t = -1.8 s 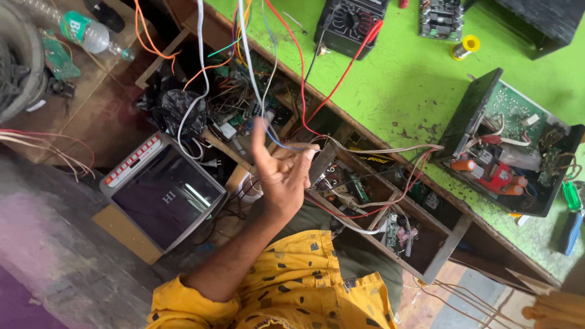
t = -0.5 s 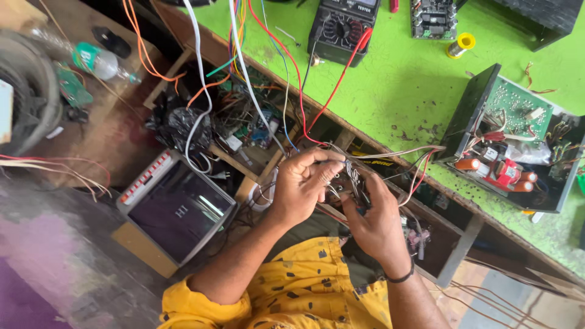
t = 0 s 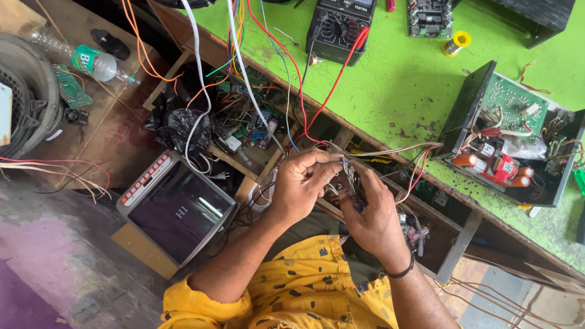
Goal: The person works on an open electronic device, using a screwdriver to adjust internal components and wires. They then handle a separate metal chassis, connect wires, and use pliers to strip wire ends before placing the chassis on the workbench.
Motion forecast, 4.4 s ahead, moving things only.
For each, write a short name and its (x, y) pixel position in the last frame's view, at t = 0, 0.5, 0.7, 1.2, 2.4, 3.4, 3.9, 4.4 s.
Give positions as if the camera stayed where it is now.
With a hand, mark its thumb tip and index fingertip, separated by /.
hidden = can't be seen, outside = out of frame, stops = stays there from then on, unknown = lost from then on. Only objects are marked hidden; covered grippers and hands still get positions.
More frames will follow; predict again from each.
wire stripper with red and blue handles: (353, 187) (344, 185) (339, 181) (332, 188) (389, 93) stops
thin blue and white wire: (288, 99) (287, 99) (285, 97) (280, 93) (273, 92) (288, 103) stops
thin black wire: (388, 174) (382, 174) (380, 174) (381, 172) (393, 165) (401, 169) (388, 174) (375, 178)
left hand: (338, 167)/(341, 161) (332, 165)/(329, 167) (326, 157)/(325, 163) (305, 154)/(306, 157) (307, 133)/(314, 135) (330, 175)/(332, 168) (332, 177)/(330, 177) (317, 189)/(322, 181)
right hand: (345, 195)/(350, 165) (337, 199)/(335, 192) (328, 204)/(324, 192) (327, 200)/(311, 186) (324, 175)/(324, 160) (339, 161)/(337, 156) (347, 183)/(334, 163) (328, 192)/(334, 190)

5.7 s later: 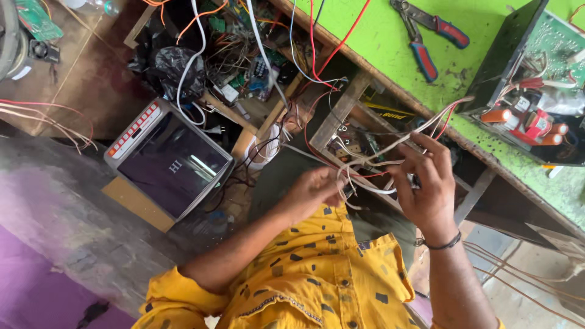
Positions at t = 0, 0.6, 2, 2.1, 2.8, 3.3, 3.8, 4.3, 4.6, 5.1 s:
grey induction cooktop with black glass top: (170, 160) (170, 160) (170, 160) (170, 160) (170, 160) (170, 160) (168, 160) (164, 165) (163, 168) (155, 166)
bundle of beige and red wires: (388, 154) (394, 150) (402, 168) (404, 168) (397, 167) (391, 169) stops
copper-brown speaker cable: hidden hidden hidden hidden hidden hidden hidden hidden (150, 117) (161, 113)
left hand: (344, 183)/(348, 182) (334, 189)/(335, 188) (198, 118)/(166, 98) (201, 108)/(180, 90) (212, 140)/(220, 155) (232, 168)/(239, 166) (171, 200)/(191, 192) (161, 196)/(178, 207) (159, 201)/(177, 213) (202, 129)/(186, 130)
right hand: (394, 167)/(401, 151) (355, 196)/(353, 185) (381, 208)/(381, 203) (376, 207)/(378, 203) (363, 206)/(362, 200) (213, 212)/(207, 195) (236, 226)/(230, 212) (246, 229)/(244, 216) (250, 226)/(247, 214) (253, 213)/(251, 202)

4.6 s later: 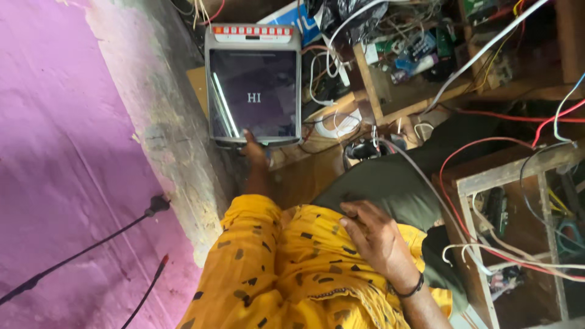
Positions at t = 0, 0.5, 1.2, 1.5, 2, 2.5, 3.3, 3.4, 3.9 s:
grey induction cooktop with black glass top: (254, 87) (255, 83) (255, 83) (255, 83) (255, 83) (245, 75) (241, 69) (243, 71) (249, 75)
copper-brown speaker cable: (315, 48) (321, 48) (327, 34) (346, 14) (374, 113) (400, 161) (441, 196) (417, 199) (431, 196)
left hand: (240, 120)/(243, 137) (322, 75)/(304, 65) (331, 93)/(329, 94) (324, 93)/(330, 104) (312, 137)/(317, 115) (287, 125)/(293, 101) (281, 122)/(292, 93) (285, 120)/(296, 97) (297, 124)/(307, 104)
right hand: (344, 222)/(346, 207) (351, 210)/(353, 196) (357, 198)/(357, 187) (345, 164)/(357, 141) (355, 137)/(351, 142) (380, 172)/(372, 173) (450, 248)/(411, 215) (410, 256)/(391, 221) (434, 235)/(412, 207)

